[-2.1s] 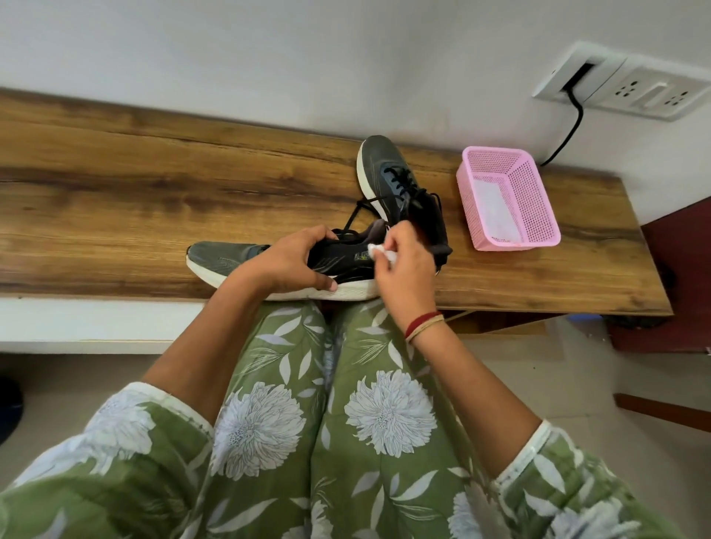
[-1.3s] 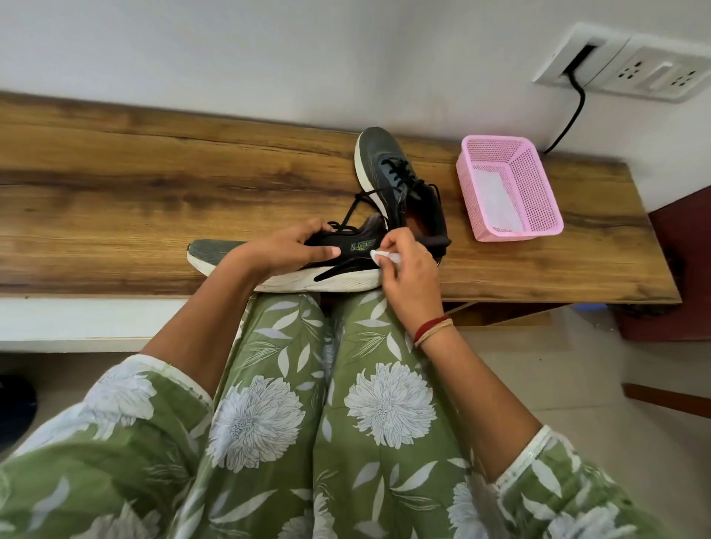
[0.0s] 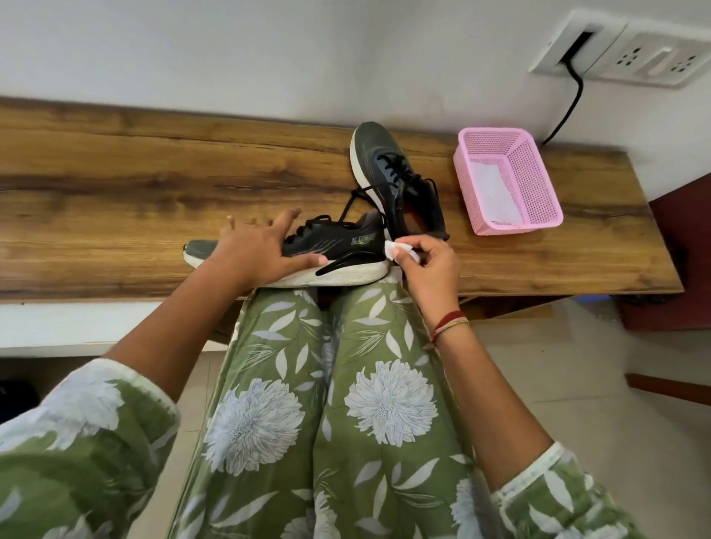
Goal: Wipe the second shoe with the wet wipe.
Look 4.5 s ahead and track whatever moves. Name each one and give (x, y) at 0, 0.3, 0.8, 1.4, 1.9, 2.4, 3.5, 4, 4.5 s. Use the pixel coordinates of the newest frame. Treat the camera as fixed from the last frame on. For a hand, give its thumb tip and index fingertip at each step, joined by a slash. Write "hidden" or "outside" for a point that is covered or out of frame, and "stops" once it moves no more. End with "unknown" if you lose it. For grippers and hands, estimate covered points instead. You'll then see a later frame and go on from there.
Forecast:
white wet wipe: (400, 251) (383, 259) (301, 290) (351, 271) (385, 260) (314, 274) (195, 261) hidden hidden
left hand: (326, 258)/(299, 213) (319, 253)/(290, 236) (313, 240)/(288, 236) (311, 237)/(284, 237) (314, 237)/(283, 229) (313, 235)/(281, 234) (191, 207)/(221, 236) (202, 236)/(213, 243) (199, 218)/(216, 236)
right hand: (392, 252)/(391, 243) (380, 256)/(374, 251) (313, 291)/(302, 287) (359, 283)/(351, 273) (384, 259)/(379, 252) (314, 282)/(310, 276) (192, 250)/(185, 252) (191, 249)/(171, 245) (208, 261)/(189, 260)

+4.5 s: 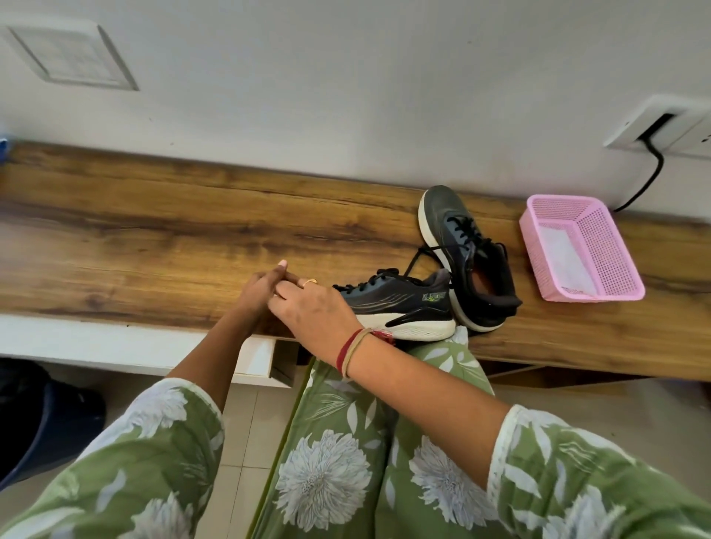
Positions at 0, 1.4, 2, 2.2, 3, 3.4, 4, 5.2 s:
white wet wipe: hidden (281, 317) (284, 317) (315, 329) (356, 329) (324, 326) (338, 319) (382, 318)
left hand: (283, 265)/(296, 281) (284, 257)/(300, 292) (290, 256)/(297, 292) (289, 256)/(301, 292) (298, 258)/(301, 287) (299, 265)/(302, 293) (312, 266)/(302, 288) (316, 264)/(303, 282)
right hand: (293, 307)/(277, 305) (297, 309)/(287, 317) (295, 311)/(285, 318) (326, 332)/(313, 333) (372, 320)/(357, 324) (350, 327)/(333, 326) (359, 319)/(343, 316) (408, 322)/(387, 318)

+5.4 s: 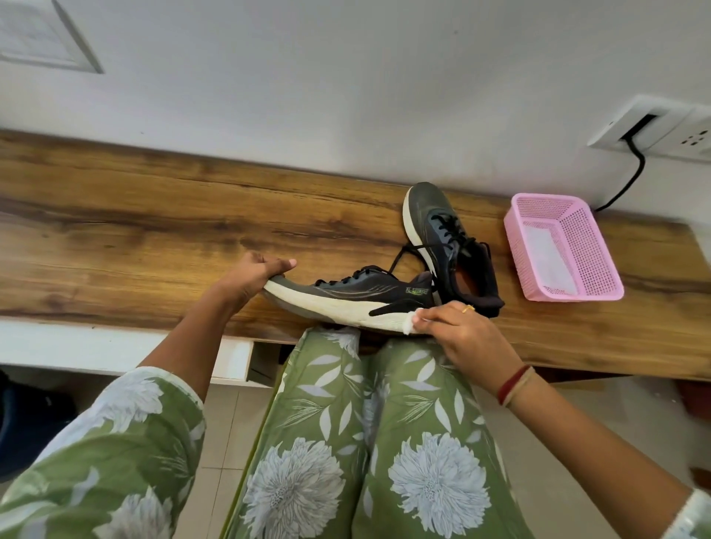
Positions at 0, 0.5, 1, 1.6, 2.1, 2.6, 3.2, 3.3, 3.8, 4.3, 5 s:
black and grey sneaker: (351, 300) (354, 300) (353, 298) (344, 297) (347, 300) (346, 298) (346, 304) (347, 308) (448, 286) (383, 334) (385, 344)
white wet wipe: (410, 323) (427, 325) (414, 326) (396, 309) (433, 327) (392, 315) (420, 326) (423, 331) (553, 300) (497, 364) (450, 378)
left hand: (298, 262)/(279, 277) (299, 264)/(282, 278) (298, 265)/(283, 269) (413, 268)/(384, 266) (422, 280)/(389, 289) (417, 278)/(401, 283) (417, 287)/(399, 295) (415, 289)/(401, 298) (453, 289)/(437, 293) (451, 353)/(412, 359) (434, 366)/(407, 395)
right hand: (438, 332)/(417, 320) (450, 335)/(432, 327) (436, 332)/(419, 327) (397, 305)/(400, 307) (454, 326)/(437, 328) (389, 319)/(398, 325) (429, 332)/(420, 324) (429, 341)/(418, 334) (541, 297)/(548, 283) (484, 364)/(490, 349) (455, 395)/(446, 379)

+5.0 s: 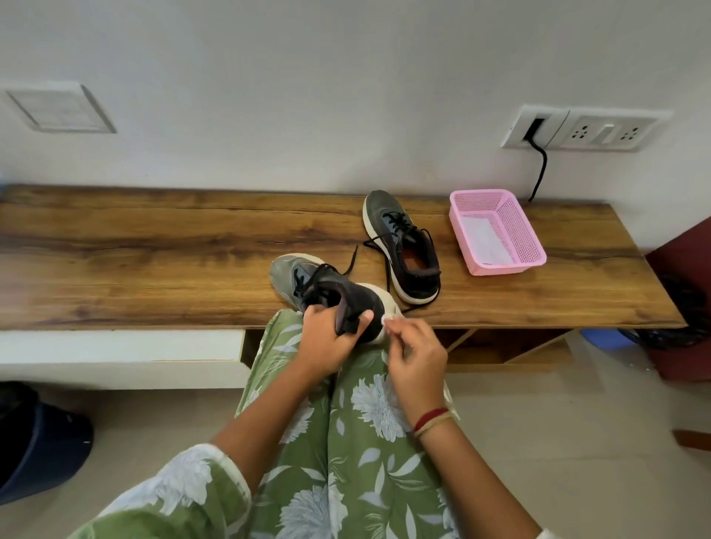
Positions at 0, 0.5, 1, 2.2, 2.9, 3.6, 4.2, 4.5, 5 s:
black and grey sneaker: (333, 296) (334, 322) (328, 312) (338, 321) (343, 325) stops
white wet wipe: (388, 320) (355, 303) (353, 297) (349, 225) (337, 247) (364, 257) (357, 279) (370, 289) (341, 262)
left hand: (370, 308)/(353, 332) (316, 375)/(323, 365) (331, 295)/(350, 266) (316, 318)/(322, 292) (326, 329)/(341, 296) (332, 322)/(338, 315) (335, 339)/(341, 315) (327, 337)/(338, 312) (331, 331)/(339, 310)
right hand: (394, 333)/(384, 320) (358, 306)/(348, 300) (347, 294)/(343, 291) (355, 221)/(344, 216) (344, 242)/(334, 245) (368, 257)/(356, 253) (365, 280)/(356, 279) (370, 291)/(360, 285) (353, 257)/(340, 259)

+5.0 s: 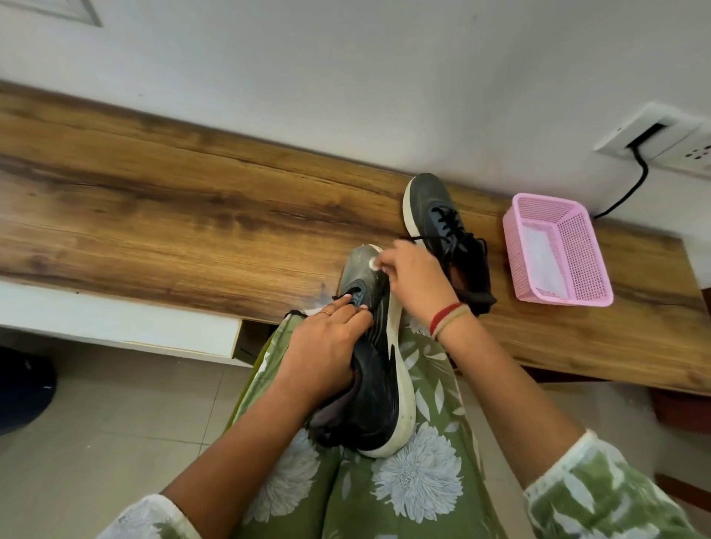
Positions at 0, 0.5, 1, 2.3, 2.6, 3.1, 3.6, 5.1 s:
white wet wipe: (375, 263) (381, 251) (378, 305) (398, 241) (361, 244) (387, 331) (408, 275) (399, 392)
left hand: (353, 353)/(367, 328) (355, 357)/(370, 331) (351, 361)/(368, 331) (332, 368)/(351, 317) (323, 374)/(331, 319) (334, 360)/(342, 334) (361, 339)/(379, 290) (339, 338)/(347, 285)
right hand: (392, 261)/(374, 258) (386, 248)/(375, 247) (381, 293)/(373, 299) (399, 243)/(394, 231) (369, 239)/(357, 238) (394, 342)/(381, 333) (414, 275)/(405, 268) (412, 383)/(394, 383)

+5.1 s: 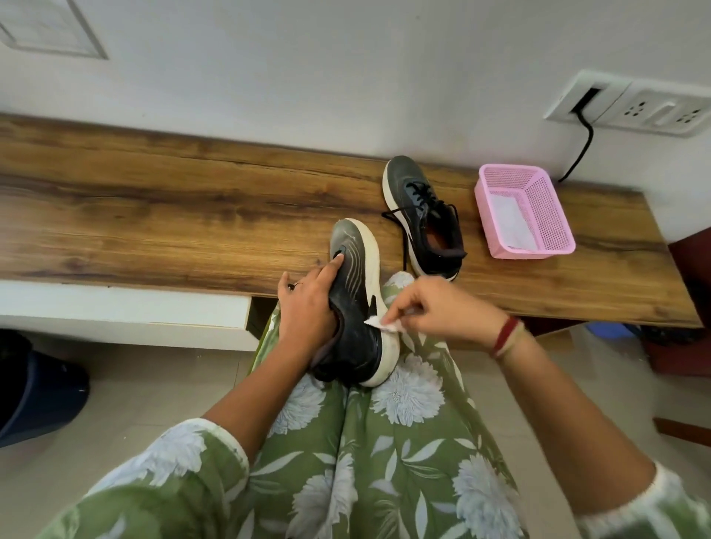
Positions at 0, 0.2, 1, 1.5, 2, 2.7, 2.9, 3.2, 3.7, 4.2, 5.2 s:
black and grey sneaker: (354, 303) (352, 300) (351, 300) (353, 301) (361, 310) (347, 301) (347, 302) (353, 299) (354, 293) (337, 304) (343, 299)
white wet wipe: (382, 323) (364, 285) (376, 311) (367, 286) (411, 312) (378, 360) (369, 314) (370, 353) (363, 354) (353, 310) (341, 354)
left hand: (333, 296)/(335, 251) (327, 289)/(330, 249) (324, 286)/(332, 249) (332, 289)/(334, 251) (346, 326)/(381, 281) (352, 319)/(364, 288) (362, 324)/(368, 287) (357, 322)/(371, 286) (365, 317)/(372, 276) (359, 310)/(366, 285) (338, 307)/(319, 244)
right hand: (392, 315)/(378, 317) (381, 287)/(366, 284) (397, 322)/(381, 305) (383, 292)/(367, 286) (417, 316)/(409, 303) (408, 377)/(391, 351) (397, 331)/(381, 312) (398, 375)/(380, 350) (392, 360)/(375, 349) (366, 305)/(352, 273) (373, 355)/(349, 343)

